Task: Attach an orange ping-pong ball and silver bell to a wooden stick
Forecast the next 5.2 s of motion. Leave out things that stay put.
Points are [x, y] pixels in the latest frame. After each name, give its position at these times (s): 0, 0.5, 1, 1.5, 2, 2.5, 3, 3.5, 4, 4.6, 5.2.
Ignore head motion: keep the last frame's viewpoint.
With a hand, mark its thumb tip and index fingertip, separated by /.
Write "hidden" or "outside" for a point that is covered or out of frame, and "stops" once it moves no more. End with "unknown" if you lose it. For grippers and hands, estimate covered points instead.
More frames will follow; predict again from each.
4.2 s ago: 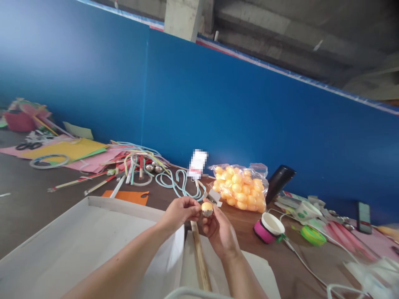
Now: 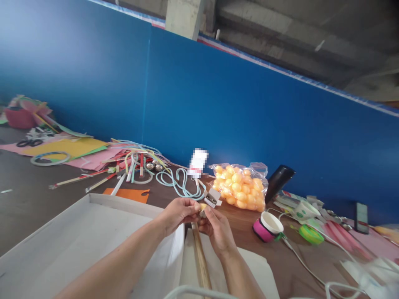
orange ping-pong ball with silver studs: [203, 209] [202, 210] [198, 212] [200, 205] [188, 194] [186, 195] stops
hammer with wooden handle: [200, 252] [200, 252] [200, 252] [200, 252] [203, 248] [211, 235] [209, 235] stops
left hand: [202, 207]/[197, 210] [202, 207]/[197, 210] [198, 198]/[194, 203] [203, 214]/[204, 201] [193, 199]/[190, 190] [189, 201]/[188, 189] [189, 202]/[189, 191] stops
right hand: [207, 208]/[199, 210] [207, 208]/[199, 210] [204, 209]/[195, 214] [213, 205]/[200, 206] [198, 234]/[196, 226] [207, 211]/[203, 205] [204, 215]/[204, 200] stops

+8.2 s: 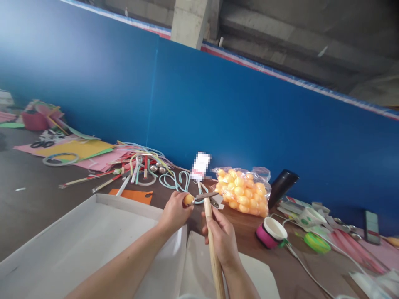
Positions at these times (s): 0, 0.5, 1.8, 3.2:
orange ping-pong ball with silver studs: [188, 200] [188, 200] [190, 199] [197, 201]
hammer with wooden handle: [211, 239] [210, 239] [211, 241] [194, 250]
left hand: [190, 206]/[191, 196] [190, 207]/[192, 197] [190, 205]/[191, 194] [199, 208]/[199, 196]

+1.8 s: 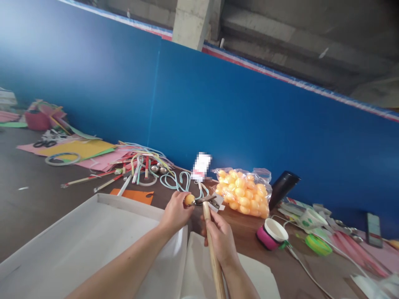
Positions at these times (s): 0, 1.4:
hammer with wooden handle: [211, 243] [194, 251]
left hand: [190, 206]/[192, 195] [199, 209]/[200, 197]

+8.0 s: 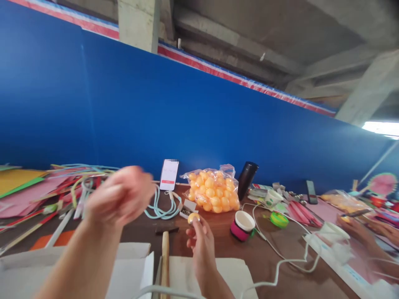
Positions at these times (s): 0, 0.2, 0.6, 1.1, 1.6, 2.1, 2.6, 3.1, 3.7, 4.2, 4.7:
orange ping-pong ball with silver studs: [194, 218] [198, 216] [199, 216] [197, 216] [193, 217] [183, 219] [177, 225] [178, 224] [177, 224] stops
right hand: [196, 218]/[194, 216] [203, 217]/[200, 214] [203, 215]/[199, 215] [199, 215]/[195, 216] [194, 217]/[195, 210] [182, 225]/[187, 211] [180, 227]/[179, 216] [182, 226]/[181, 215] [181, 227]/[180, 214] [179, 227]/[177, 216] [179, 227]/[177, 217]

